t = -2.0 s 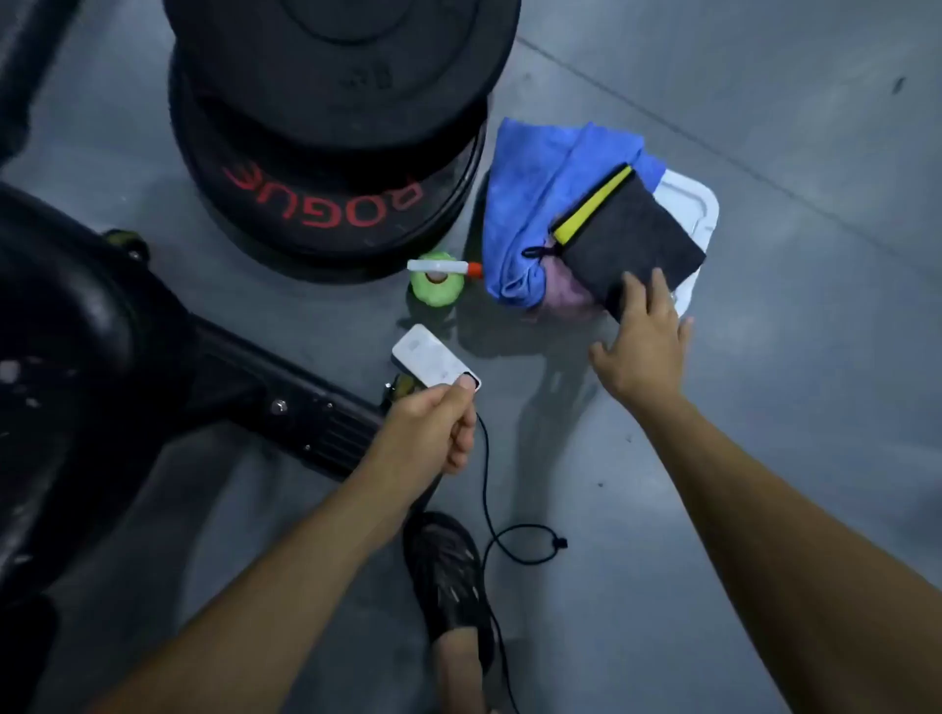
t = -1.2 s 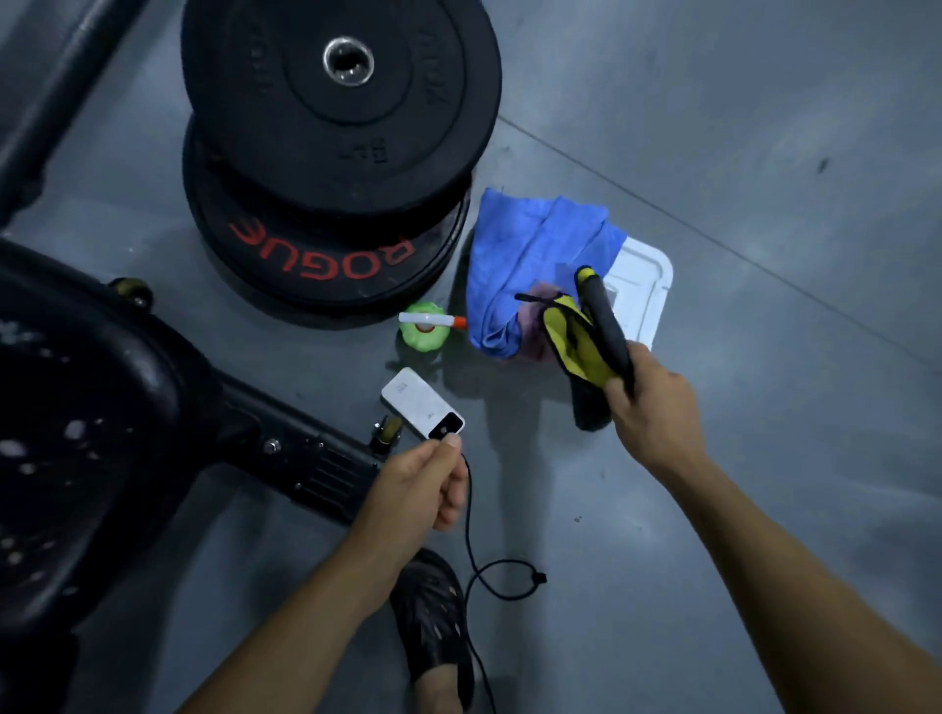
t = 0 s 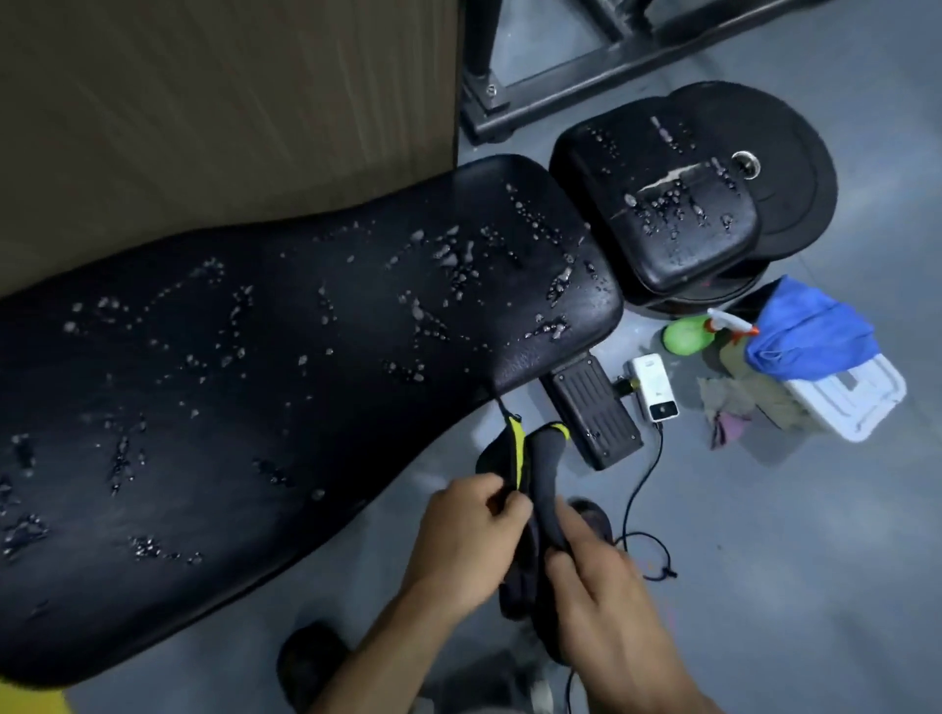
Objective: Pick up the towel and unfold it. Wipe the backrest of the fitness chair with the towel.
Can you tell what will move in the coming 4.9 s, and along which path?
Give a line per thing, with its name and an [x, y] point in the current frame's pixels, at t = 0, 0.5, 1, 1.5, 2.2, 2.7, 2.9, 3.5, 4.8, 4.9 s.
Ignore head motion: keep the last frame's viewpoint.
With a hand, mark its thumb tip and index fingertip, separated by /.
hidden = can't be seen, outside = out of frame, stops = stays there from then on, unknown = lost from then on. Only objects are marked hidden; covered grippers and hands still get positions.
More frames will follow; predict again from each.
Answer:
dark grey and yellow towel: [530, 508] [535, 449] [540, 535] [732, 558] [840, 255] [740, 213] [746, 193] [688, 257] [701, 215] [705, 195]
left hand: [511, 495]/[485, 525] [538, 431]/[536, 456] [532, 492]/[542, 515] [737, 543]/[722, 580] [645, 356]/[642, 371] [640, 234]/[642, 271] [639, 238]/[637, 272] [619, 215]/[619, 252] [579, 215]/[590, 219] [574, 205]/[586, 208]
right hand: [553, 548]/[526, 476] [542, 458]/[537, 423] [521, 585]/[519, 517] [704, 608]/[701, 560] [839, 231]/[819, 250] [713, 238]/[734, 198] [713, 219]/[731, 194] [639, 323]/[646, 254] [652, 268]/[659, 198] [672, 240]/[674, 176]

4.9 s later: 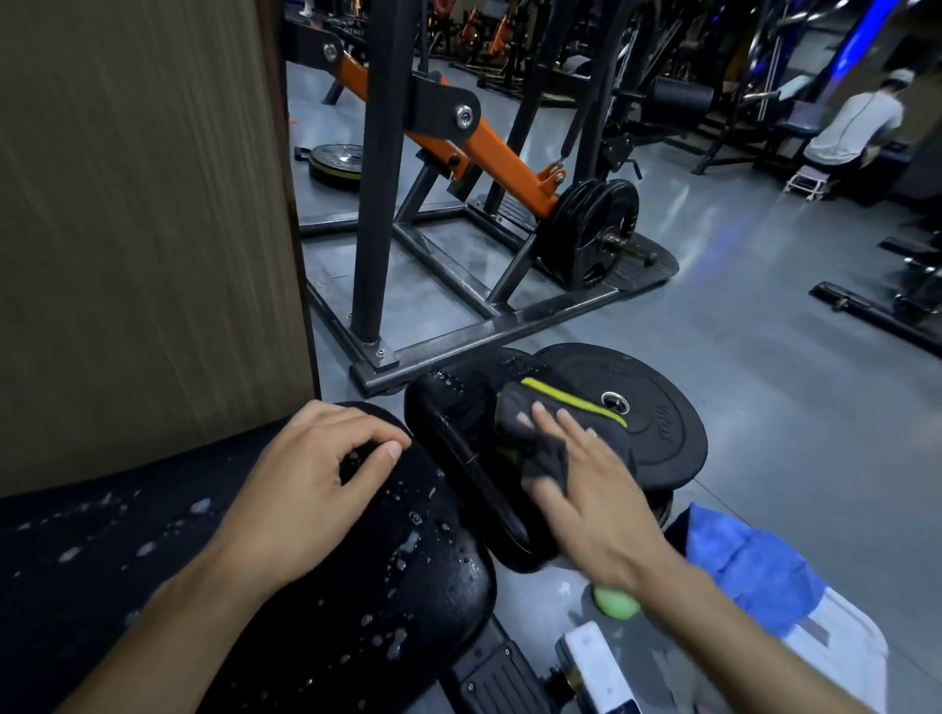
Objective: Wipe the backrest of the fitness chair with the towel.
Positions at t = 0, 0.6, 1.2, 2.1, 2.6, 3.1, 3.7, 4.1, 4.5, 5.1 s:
dark grey and yellow towel: [559, 427] [532, 361] [469, 456] [458, 370] [576, 385] [578, 445] [547, 413] [425, 389] [504, 504] [503, 666]
left hand: [398, 448]/[414, 451] [374, 439]/[391, 445] [356, 422]/[374, 425] [362, 431]/[382, 436] [357, 453]/[381, 451] [375, 478]/[399, 478] [352, 504]/[381, 501] [154, 628]/[201, 619] outside outside
right hand: [532, 480]/[522, 410] [519, 367]/[522, 373] [492, 508]/[437, 461] [435, 391]/[432, 360] [575, 371]/[576, 404] [592, 504]/[568, 432] [532, 441]/[544, 390] [387, 402]/[395, 379] [507, 559]/[473, 475] outside/[463, 623]

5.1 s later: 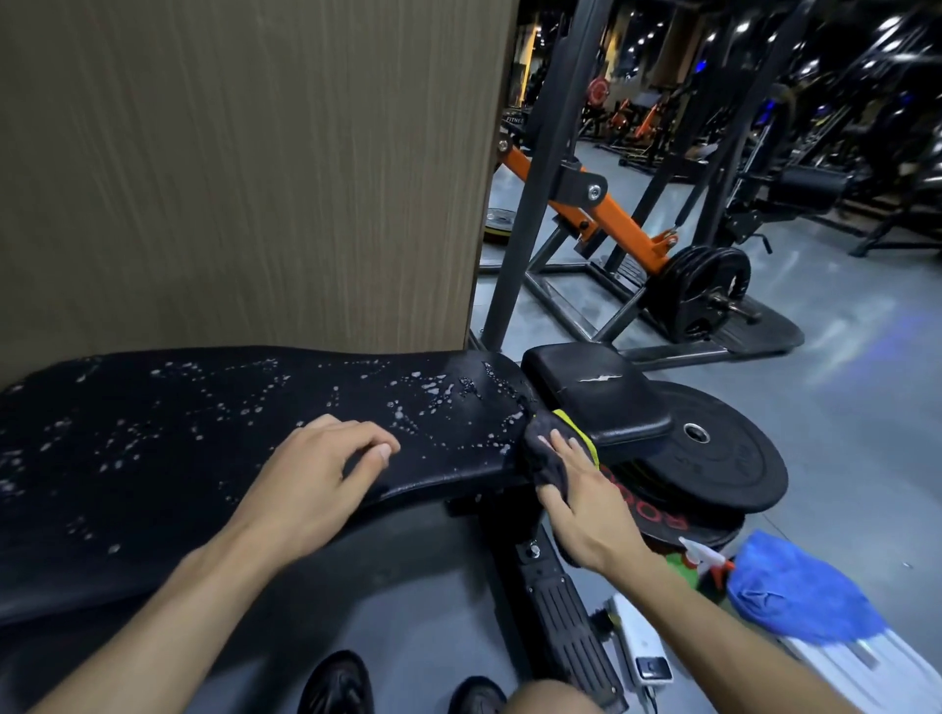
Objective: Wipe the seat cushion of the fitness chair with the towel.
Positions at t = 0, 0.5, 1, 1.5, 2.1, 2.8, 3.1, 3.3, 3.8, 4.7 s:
dark grey and yellow towel: [559, 450] [540, 419] [538, 417] [511, 421] [521, 386] [542, 433] [529, 421] [537, 413] [532, 400] [590, 404]
left hand: [382, 445]/[400, 448] [367, 430]/[386, 432] [350, 426]/[366, 431] [321, 440]/[342, 440] [344, 385]/[360, 386] [377, 387]/[391, 389] [359, 382]/[376, 383] [357, 383]/[373, 384] [357, 381]/[373, 381] [395, 377]/[409, 380]
right hand: [544, 483]/[542, 433] [527, 449]/[522, 405] [527, 450]/[519, 405] [502, 447]/[490, 405] [531, 377]/[530, 408] [549, 359]/[546, 392] [483, 432]/[483, 377] [490, 435]/[483, 400] [488, 379]/[495, 356] [584, 386]/[595, 361]

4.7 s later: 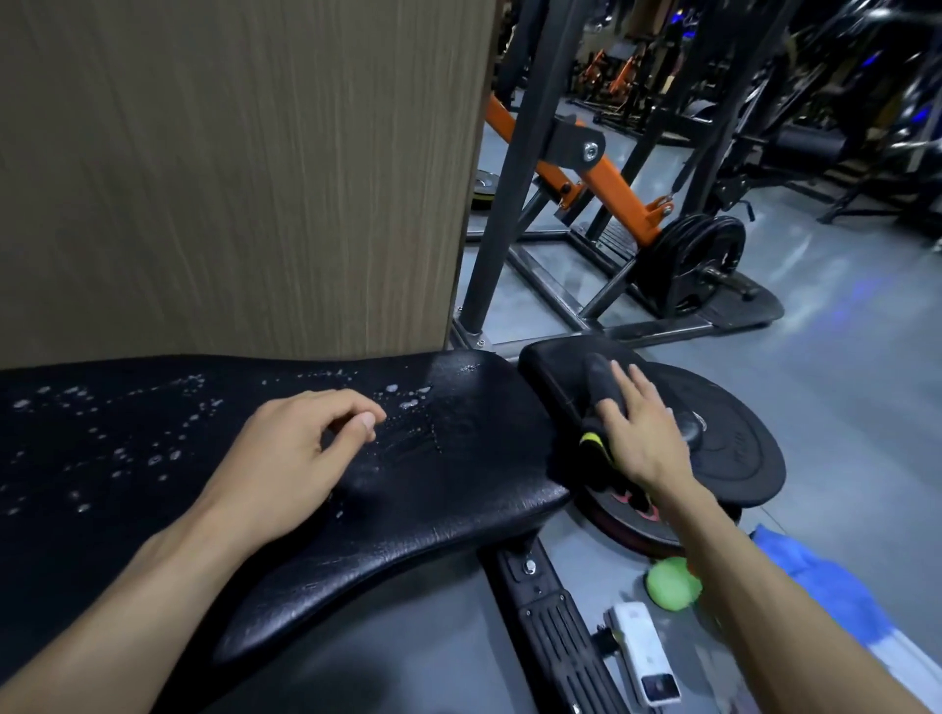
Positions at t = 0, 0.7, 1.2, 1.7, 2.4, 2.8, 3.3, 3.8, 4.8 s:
dark grey and yellow towel: [611, 423] [564, 462] [515, 490] [501, 496] [470, 431] [496, 396] [414, 375] [393, 379] [356, 369]
left hand: [367, 418]/[387, 419] [397, 423]/[416, 425] [291, 492]/[315, 490] [241, 593]/[263, 559] [251, 445]/[264, 419] [238, 422]/[258, 401] [239, 404]/[258, 386] [204, 391]/[230, 377] [106, 432]/[143, 416]
right hand: [607, 403]/[615, 366] [555, 465]/[538, 416] [505, 501]/[483, 432] [482, 500]/[465, 430] [409, 441]/[407, 381] [445, 392]/[454, 344] [373, 372]/[373, 333] [356, 381]/[340, 339] [316, 361]/[303, 334]

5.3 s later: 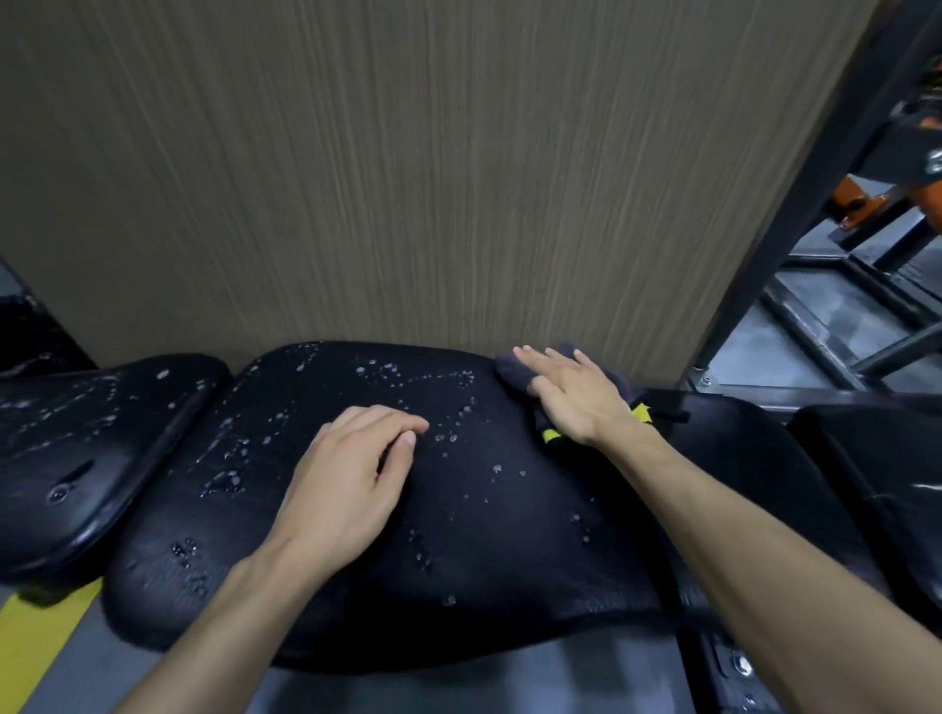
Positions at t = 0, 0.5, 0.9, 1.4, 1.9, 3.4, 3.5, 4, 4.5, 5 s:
dark grey and yellow towel: [567, 390] [569, 556] [618, 596] [848, 604] [848, 623] [709, 488] [677, 562] [556, 642] [479, 637] [432, 619]
left hand: [404, 432]/[427, 426] [416, 533]/[439, 526] [388, 626]/[413, 606] [471, 672]/[491, 644] [570, 613]/[584, 596] [513, 547]/[534, 540] [499, 569]/[522, 561] outside/[340, 699] outside/[180, 664] [136, 544]/[171, 505]
right hand: [540, 381]/[515, 349] [527, 570]/[481, 504] [560, 594]/[550, 519] [805, 580]/[804, 514] [794, 626]/[795, 539] [660, 475]/[645, 414] [628, 577]/[593, 485] [478, 695]/[490, 563] [389, 672]/[427, 559] [362, 620]/[403, 529]

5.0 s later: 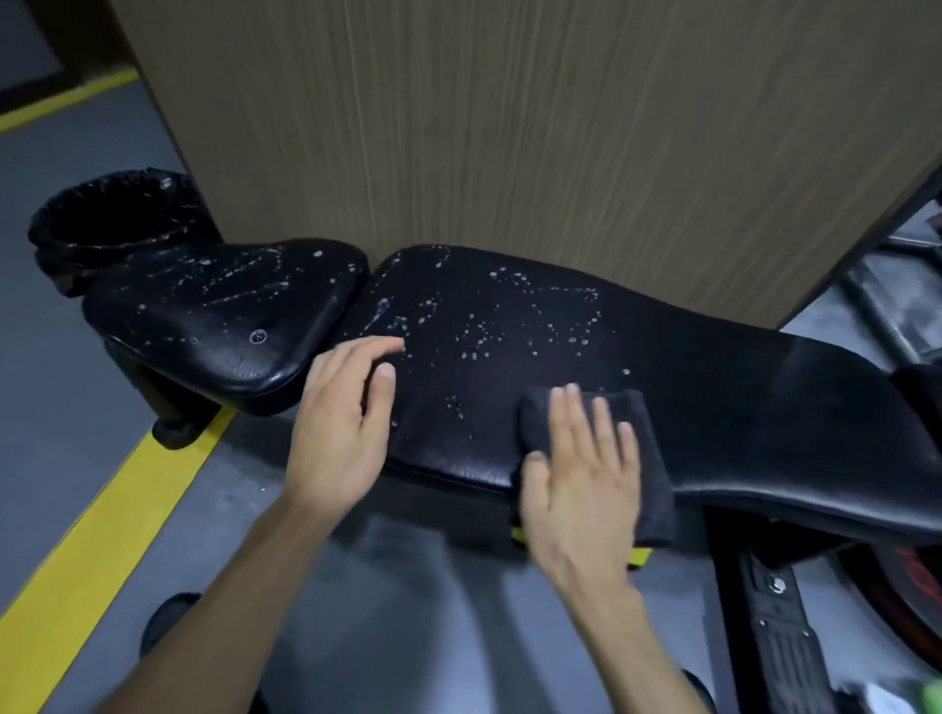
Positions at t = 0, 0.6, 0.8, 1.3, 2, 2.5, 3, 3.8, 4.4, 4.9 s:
dark grey and yellow towel: [593, 465] [515, 453] [450, 433] [343, 404] [369, 419] [377, 394] [541, 448] [648, 346] [578, 340] [565, 332]
left hand: [378, 367]/[399, 344] [296, 348]/[327, 337] [270, 342]/[299, 331] [207, 337]/[238, 325] [269, 299]/[297, 289] [295, 239]/[323, 233] [378, 354]/[405, 350] [446, 362]/[462, 333] [455, 348]/[461, 315] [455, 348]/[459, 313]
right hand: [538, 456]/[563, 399] [458, 433]/[502, 383] [394, 426]/[432, 374] [268, 397]/[304, 346] [303, 405]/[334, 351] [289, 393]/[337, 333] [478, 442]/[506, 376] [606, 336]/[618, 292] [549, 348]/[537, 296] [539, 344]/[518, 295]

